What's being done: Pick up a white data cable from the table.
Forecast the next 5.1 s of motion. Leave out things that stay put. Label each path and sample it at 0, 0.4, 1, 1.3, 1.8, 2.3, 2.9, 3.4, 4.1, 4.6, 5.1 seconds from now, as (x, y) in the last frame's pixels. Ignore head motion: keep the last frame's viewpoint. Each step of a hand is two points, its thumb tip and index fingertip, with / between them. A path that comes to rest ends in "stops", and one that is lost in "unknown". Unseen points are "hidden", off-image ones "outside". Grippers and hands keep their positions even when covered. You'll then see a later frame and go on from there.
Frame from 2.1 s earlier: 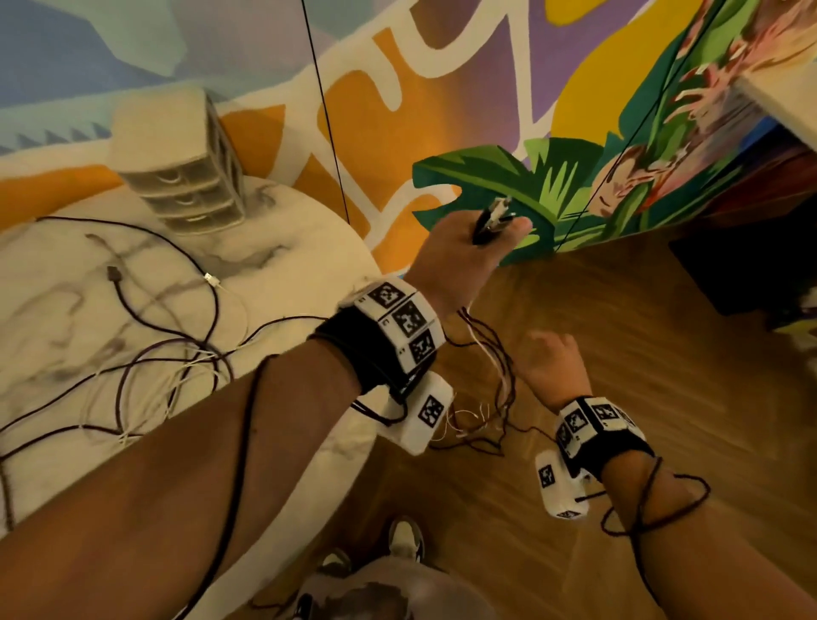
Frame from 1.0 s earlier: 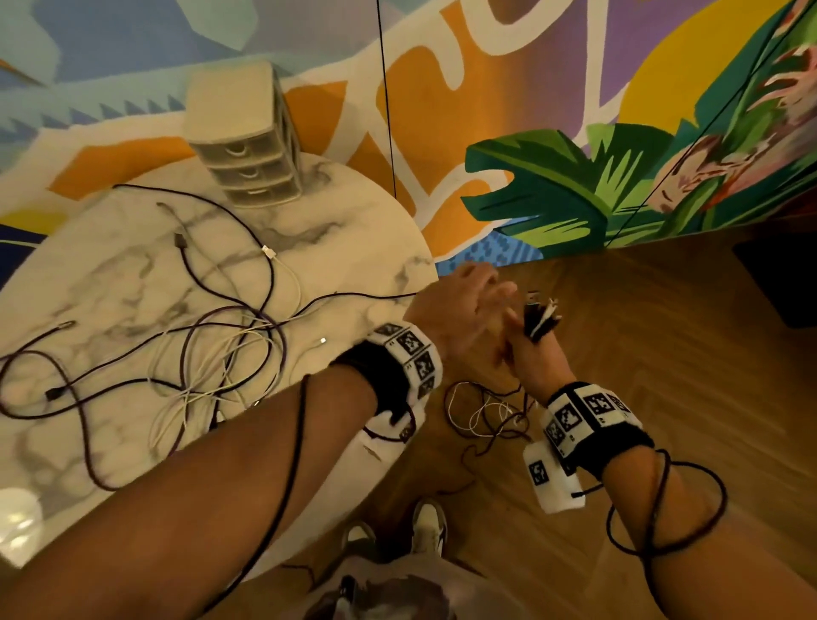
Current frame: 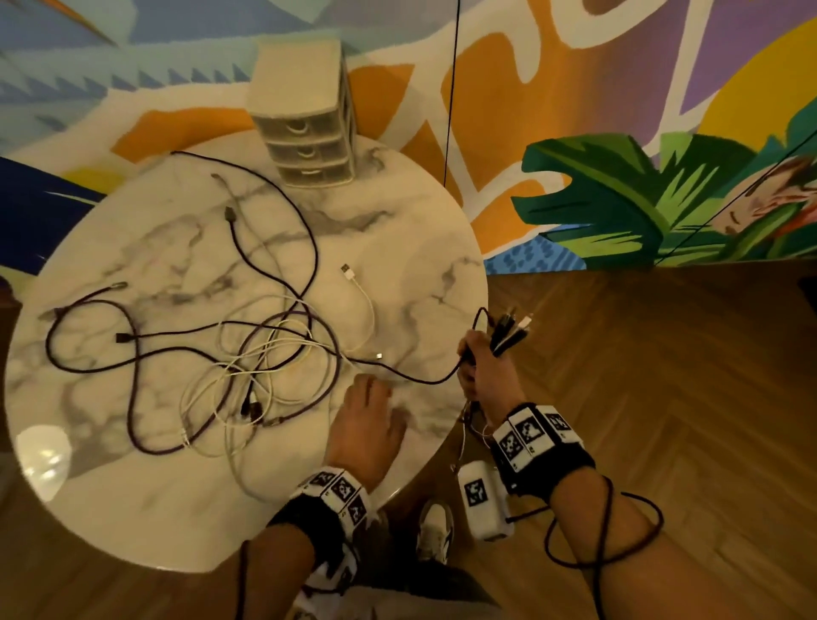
bundle of black and white cables: (492, 355) (473, 340) (471, 348) (394, 349) (426, 285) (521, 291) (608, 354) (622, 408) (594, 383) (580, 357) (570, 343)
thin black data cable: (319, 345) (260, 342) (234, 290) (304, 346) (275, 320) (356, 298) (462, 319) (547, 324) (615, 384) hidden hidden
left hand: (400, 417)/(392, 396) (334, 390)/(331, 360) (278, 280)/(289, 288) (348, 333)/(339, 332) (352, 346)/(357, 308) (297, 320)/(296, 333) (363, 316)/(329, 347) (408, 190)/(407, 191) (573, 327)/(577, 327) (610, 383)/(591, 342) (611, 355)/(652, 252)
right hand: (469, 331)/(463, 353) (454, 310)/(445, 335) (455, 317)/(443, 367) (363, 325)/(369, 363) (392, 257)/(400, 309) (500, 244)/(506, 296) (599, 320)/(586, 345) (617, 385)/(595, 412) (568, 323)/(528, 338) (523, 361)/(533, 347) (500, 339)/(490, 329)

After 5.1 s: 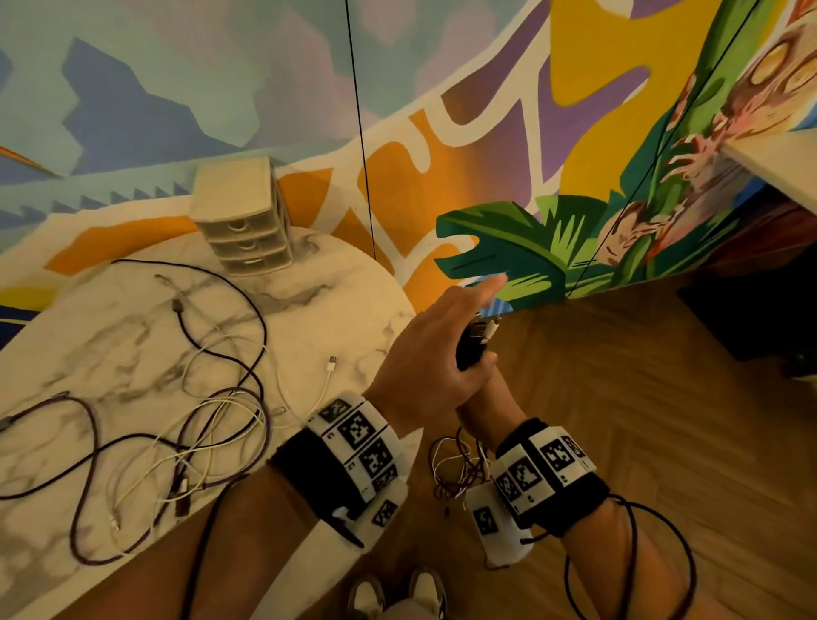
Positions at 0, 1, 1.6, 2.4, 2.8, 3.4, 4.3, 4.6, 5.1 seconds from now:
bundle of black and white cables: (472, 352) (459, 398) (419, 425) (396, 432) (390, 434) (438, 411) (406, 392) (346, 419) (400, 394)
white data cable: (262, 415) (262, 415) (297, 399) (276, 397) (258, 401) (264, 430) (161, 428) (129, 481) (205, 417)
left hand: (497, 352)/(502, 278) (358, 368)/(347, 371) (327, 414)/(314, 404) (378, 403)/(386, 401) (374, 404)/(382, 396) (256, 441)/(258, 448) (240, 425)/(243, 437) (316, 434)/(323, 422) (239, 408)/(239, 423)
right hand: (426, 361)/(417, 356) (431, 382)/(411, 403) (394, 418)/(381, 444) (369, 432)/(367, 460) (361, 431)/(354, 453) (416, 381)/(412, 420) (386, 366)/(353, 376) (311, 406)/(313, 445) (366, 372)/(363, 398)

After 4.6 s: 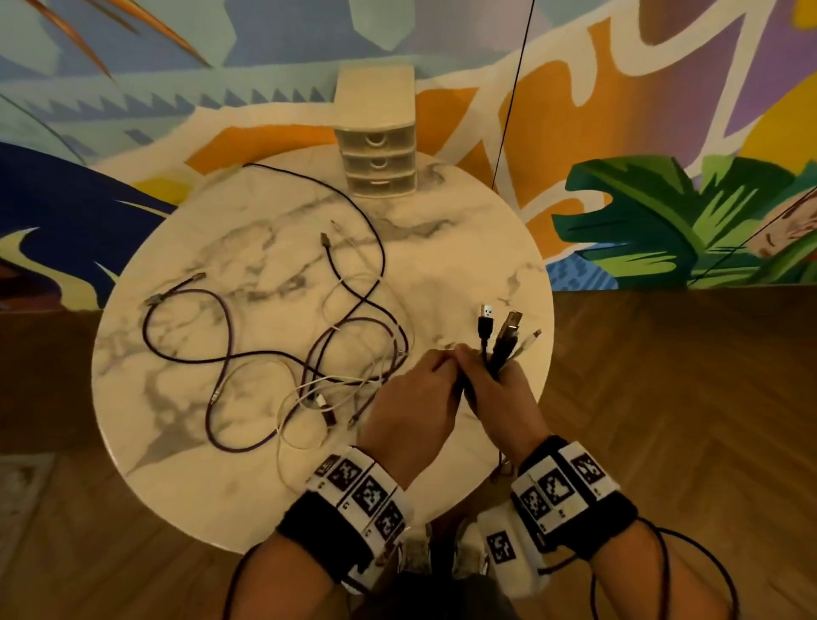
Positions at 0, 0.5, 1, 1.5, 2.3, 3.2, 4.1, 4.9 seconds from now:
bundle of black and white cables: (495, 363) (565, 350) (555, 376) (522, 355) (594, 342) (694, 389) outside (701, 247)
white data cable: (389, 377) (437, 324) (406, 299) (456, 385) (465, 363) (641, 403) hidden hidden
left hand: (462, 371)/(464, 360) (370, 327)/(367, 343) (321, 239)/(340, 261) (446, 397)/(440, 413) (341, 307)/(355, 333) (588, 393)/(579, 407) (812, 338)/outside outside/(808, 212)
right hand: (461, 342)/(454, 382) (526, 318)/(517, 345) (513, 346)/(525, 377) (492, 330)/(453, 350) (590, 302)/(542, 333) (672, 347)/(613, 369) outside/(749, 259) (640, 437)/(649, 472)

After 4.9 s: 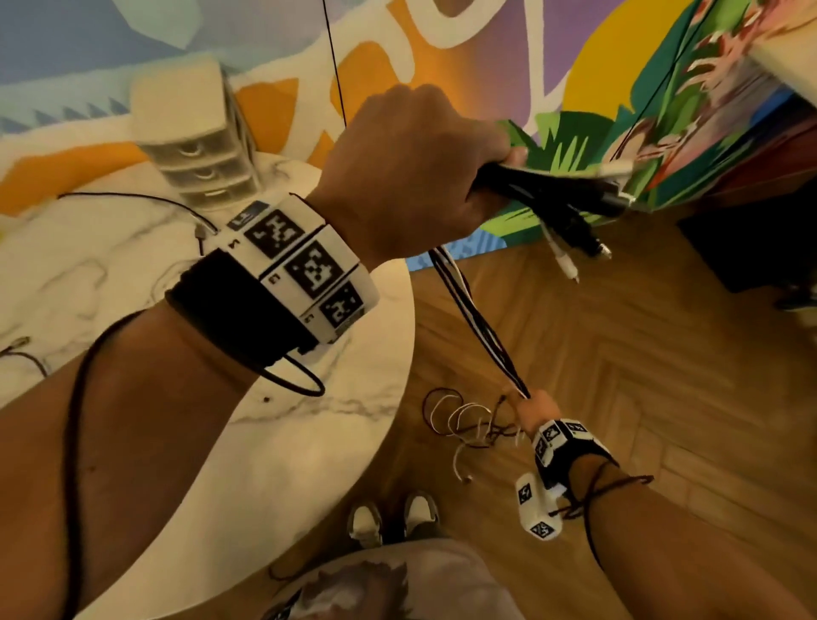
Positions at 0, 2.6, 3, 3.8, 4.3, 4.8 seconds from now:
bundle of black and white cables: (479, 211) (414, 349) (401, 374) (483, 344) (373, 358) (472, 315)
white data cable: (179, 348) (179, 348) (179, 348) (277, 391) (237, 397) (291, 306)
left hand: (527, 149)/(476, 179) (371, 324)/(370, 304) (265, 416)/(272, 404) (236, 411)/(231, 420) (329, 366)/(325, 371) (147, 329)/(162, 337)
right hand: (502, 384)/(514, 413) (383, 338)/(370, 388) (371, 368)/(355, 415) (470, 322)/(446, 344) (338, 343)/(339, 383) (462, 280)/(434, 311)

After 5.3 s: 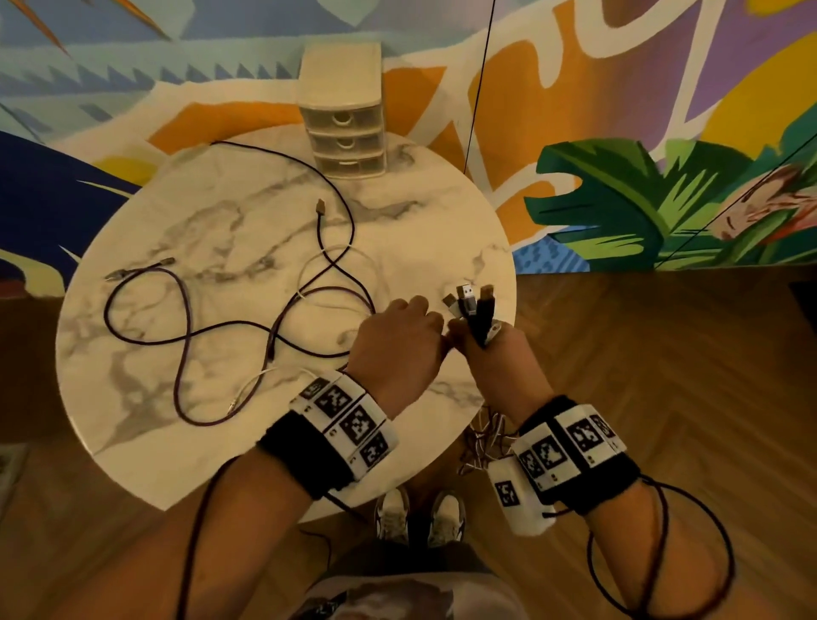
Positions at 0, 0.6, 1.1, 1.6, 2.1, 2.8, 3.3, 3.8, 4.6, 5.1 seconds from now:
bundle of black and white cables: (481, 335) (576, 315) (517, 385) (557, 360) (577, 377) (559, 284) (609, 267) (638, 244) (626, 335) (583, 329)
white data cable: (447, 335) (449, 310) (470, 328) (547, 318) hidden hidden hidden hidden hidden hidden
left hand: (444, 338)/(427, 340) (373, 321)/(363, 345) (435, 249)/(453, 267) (562, 310)/(561, 325) (614, 340)/(604, 355) (607, 255)/(573, 287) (725, 234)/(666, 247) (755, 194)/(688, 204) (614, 353)/(619, 327) (649, 311)/(623, 269)
right hand: (451, 321)/(448, 348) (547, 293)/(542, 327) (496, 373)/(500, 401) (531, 334)/(509, 339) (516, 361)/(514, 374) (509, 382)/(526, 393) (583, 417)/(582, 433) (655, 389)/(640, 400) (589, 298)/(556, 305) (532, 323)/(530, 318)

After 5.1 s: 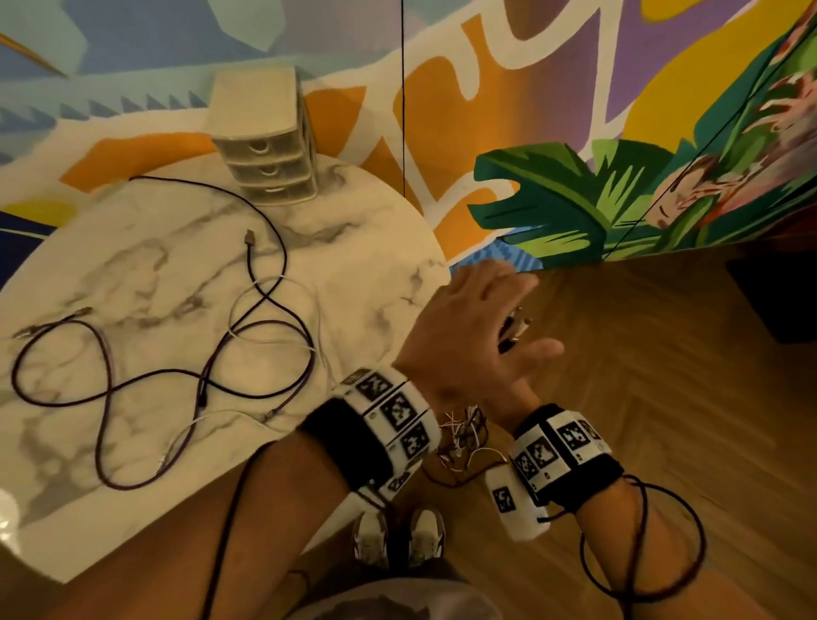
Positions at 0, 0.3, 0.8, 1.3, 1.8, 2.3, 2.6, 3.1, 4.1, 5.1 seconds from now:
bundle of black and white cables: (504, 348) (480, 375) (467, 389) (443, 396) (441, 376) (518, 339) (579, 358) (619, 341) (743, 354) (712, 365)
white data cable: (300, 343) (300, 343) (301, 347) (299, 362) (331, 390) (359, 345) (371, 278) (475, 329) (579, 372) (528, 386)
left hand: (550, 332)/(527, 288) (514, 333)/(505, 338) (368, 368)/(377, 351) (391, 386)/(388, 383) (329, 430)/(326, 387) (291, 368)/(280, 392) (257, 264)/(273, 294) (470, 347)/(466, 364) (566, 367)/(544, 371) (476, 392)/(470, 380)
right hand: (456, 346)/(451, 342) (448, 384)/(440, 372) (436, 371)/(422, 417) (416, 369)/(396, 409) (413, 355)/(415, 387) (512, 304)/(498, 330) (589, 324)/(558, 346) (612, 297)/(595, 329) (739, 303)/(709, 345) (714, 317)/(683, 355)

